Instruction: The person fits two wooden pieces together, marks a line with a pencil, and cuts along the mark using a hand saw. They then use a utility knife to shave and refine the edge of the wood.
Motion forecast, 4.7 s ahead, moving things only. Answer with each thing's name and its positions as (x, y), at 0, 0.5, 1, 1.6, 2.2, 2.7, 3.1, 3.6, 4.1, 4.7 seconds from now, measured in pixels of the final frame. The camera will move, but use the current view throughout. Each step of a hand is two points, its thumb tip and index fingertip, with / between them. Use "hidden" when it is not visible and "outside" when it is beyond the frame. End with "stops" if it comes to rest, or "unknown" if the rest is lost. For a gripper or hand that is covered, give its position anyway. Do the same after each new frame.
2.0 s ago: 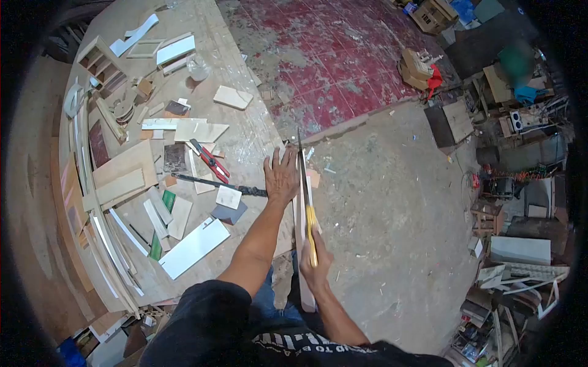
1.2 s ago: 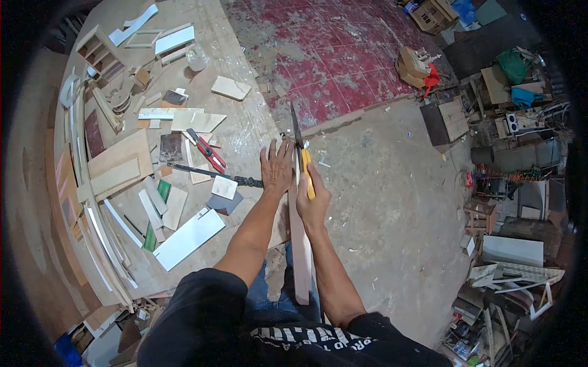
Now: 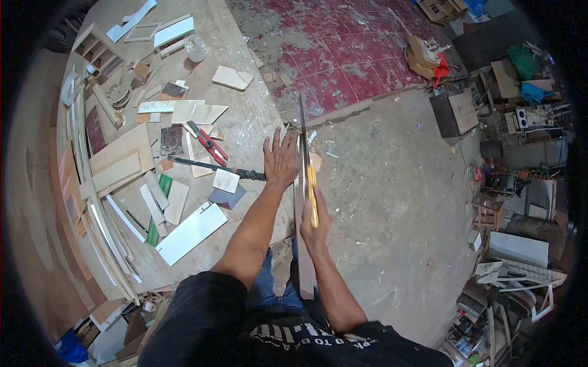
hand saw with yellow handle: (307, 165) (308, 174) (311, 184) (310, 182) (305, 147) (308, 188) (343, 205) (315, 185) (313, 183) (302, 143)
right hand: (308, 200)/(317, 184) (309, 212)/(317, 196) (311, 226)/(322, 210) (310, 222)/(319, 206) (305, 194)/(313, 178) (306, 234)/(317, 217) (343, 261)/(356, 243) (318, 227)/(329, 211) (311, 233)/(326, 211) (302, 184)/(311, 169)

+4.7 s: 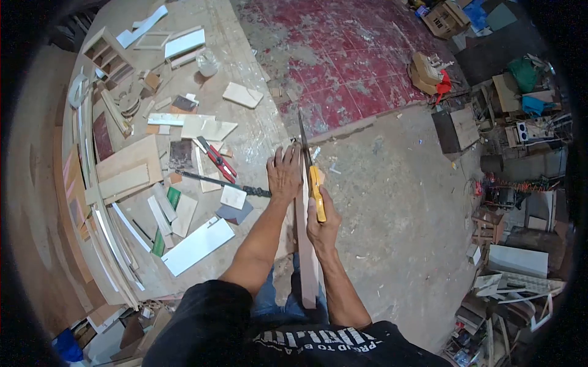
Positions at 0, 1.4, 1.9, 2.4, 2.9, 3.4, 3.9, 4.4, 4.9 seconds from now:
hand saw with yellow handle: (311, 165) (312, 178) (312, 176) (312, 164) (321, 189) (311, 160) (320, 183) (313, 169) (309, 166)
right hand: (309, 204)/(318, 190) (312, 205)/(319, 188) (313, 209)/(319, 194) (315, 197)/(318, 183) (319, 221)/(327, 202) (308, 181)/(316, 166) (317, 209)/(323, 195) (312, 194)/(320, 178) (307, 199)/(314, 183)

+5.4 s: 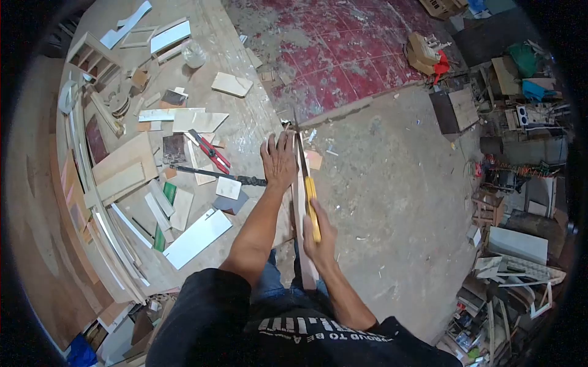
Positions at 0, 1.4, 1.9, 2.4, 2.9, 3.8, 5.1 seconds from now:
hand saw with yellow handle: (306, 176) (312, 191) (305, 164) (305, 177) (306, 188) (303, 167) (310, 189)
right hand: (308, 217)/(317, 197) (309, 226)/(317, 208) (301, 194)/(305, 178) (304, 216)/(308, 201) (301, 233)/(303, 220) (298, 209)/(303, 194) (312, 224)/(323, 203)

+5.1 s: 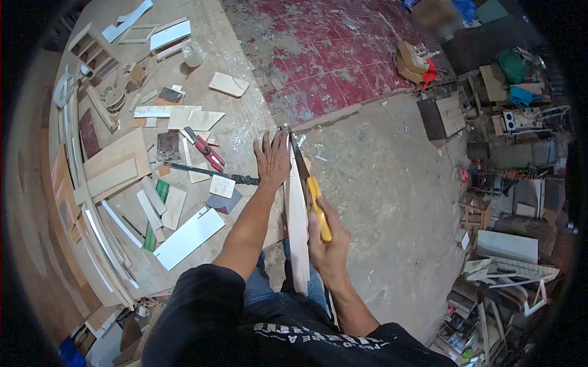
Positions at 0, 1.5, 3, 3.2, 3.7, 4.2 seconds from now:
hand saw with yellow handle: (309, 181) (294, 155) (292, 144) (298, 146) (310, 161) (298, 159)
right hand: (311, 215)/(321, 195) (294, 190)/(298, 176) (294, 170)/(302, 156) (304, 172)/(313, 157) (316, 183)/(321, 167) (303, 195)/(310, 179)

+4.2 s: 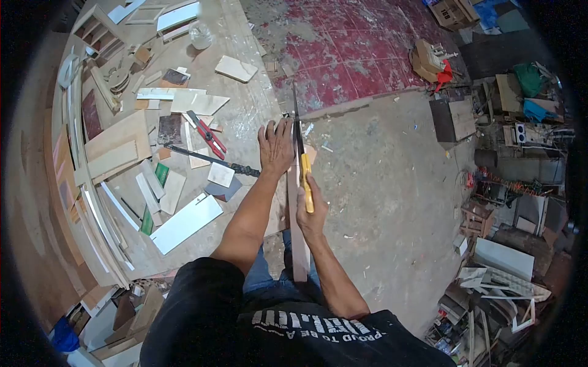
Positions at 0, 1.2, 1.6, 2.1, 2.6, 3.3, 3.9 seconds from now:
hand saw with yellow handle: (302, 152) (310, 217) (354, 262) (353, 273) (364, 287) (380, 279) (358, 259)
long notched wooden plank: (294, 202) (296, 209) (300, 216) (302, 222) (295, 222) (291, 228) (288, 223)
left hand: (291, 138)/(289, 120) (291, 141)/(291, 123) (301, 168)/(298, 148) (312, 218)/(292, 193) (304, 218)/(289, 197) (300, 235)/(289, 219) (287, 236)/(281, 237)
right hand: (304, 190)/(312, 173) (300, 263)/(313, 243) (336, 298)/(344, 287) (341, 303)/(349, 294) (361, 300)/(365, 292) (380, 285)/(383, 280) (360, 278)/(366, 267)

